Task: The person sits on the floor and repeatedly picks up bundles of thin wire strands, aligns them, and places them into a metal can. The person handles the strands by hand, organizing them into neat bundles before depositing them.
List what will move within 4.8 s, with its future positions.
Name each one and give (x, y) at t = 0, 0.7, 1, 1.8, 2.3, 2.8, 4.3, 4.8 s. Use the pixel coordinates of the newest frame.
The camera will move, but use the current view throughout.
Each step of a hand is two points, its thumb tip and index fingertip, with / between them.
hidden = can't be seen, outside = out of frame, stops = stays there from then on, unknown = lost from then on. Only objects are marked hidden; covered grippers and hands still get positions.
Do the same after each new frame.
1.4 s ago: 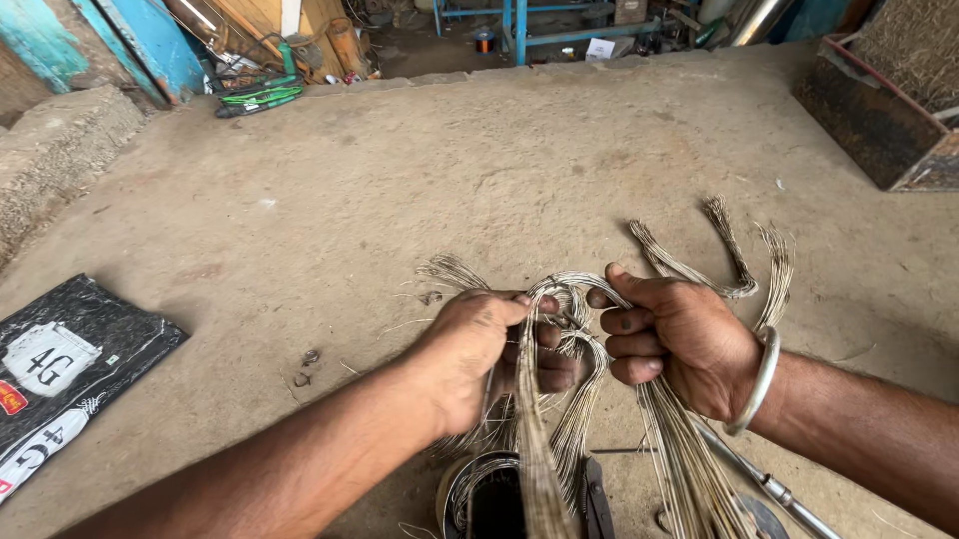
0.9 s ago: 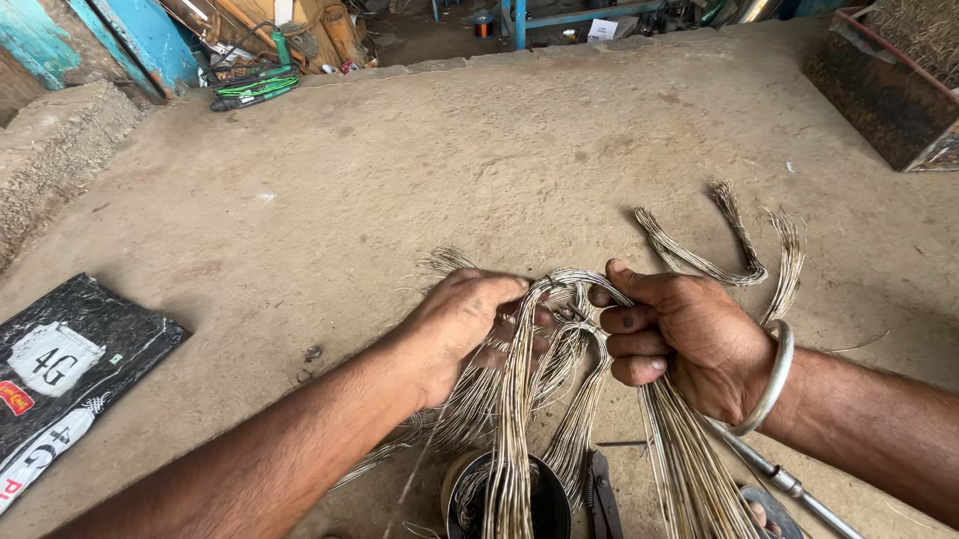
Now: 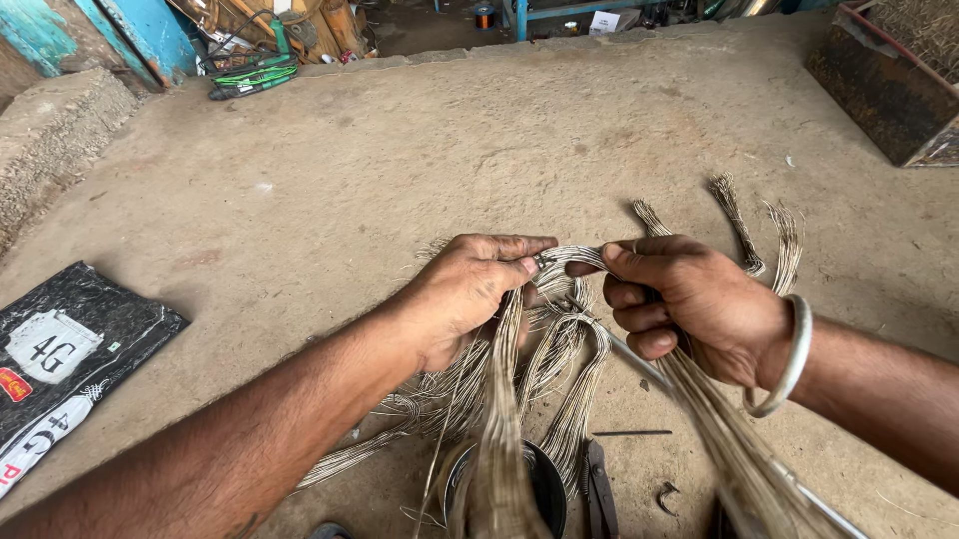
long bent bundle of silvery wire strands: (560, 256) (564, 282) (575, 264) (575, 274) (566, 285) (567, 285) (565, 273) (576, 257)
left hand: (532, 270)/(556, 256) (531, 298)/(558, 287) (525, 277)/(554, 284) (544, 301)/(522, 287) (530, 319)/(513, 307) (527, 315)/(528, 307) (525, 318)/(547, 303) (513, 293)/(511, 268)
right hand: (607, 253)/(605, 272) (625, 279)/(611, 292) (628, 247)/(646, 268) (627, 255)/(638, 286) (617, 273)/(636, 295) (624, 278)/(633, 295) (636, 250)/(678, 297) (649, 238)/(681, 290)

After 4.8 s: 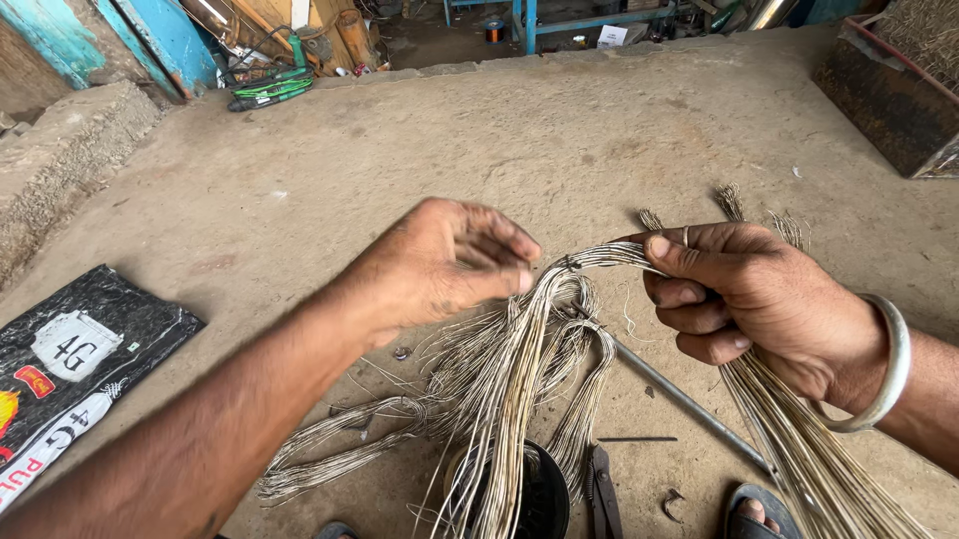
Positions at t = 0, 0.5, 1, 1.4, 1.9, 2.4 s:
long bent bundle of silvery wire strands: (584, 258) (589, 248) (589, 249) (589, 249) (575, 262) (584, 281)
left hand: (522, 293)/(520, 269) (553, 320)/(521, 305) (537, 310)/(512, 292) (536, 298)/(509, 292) (551, 327)/(497, 347) (538, 321)/(505, 348)
right hand: (658, 240)/(690, 291) (657, 238)/(676, 286) (656, 238)/(668, 282) (659, 237)/(675, 286) (638, 255)/(650, 306) (642, 271)/(662, 302)

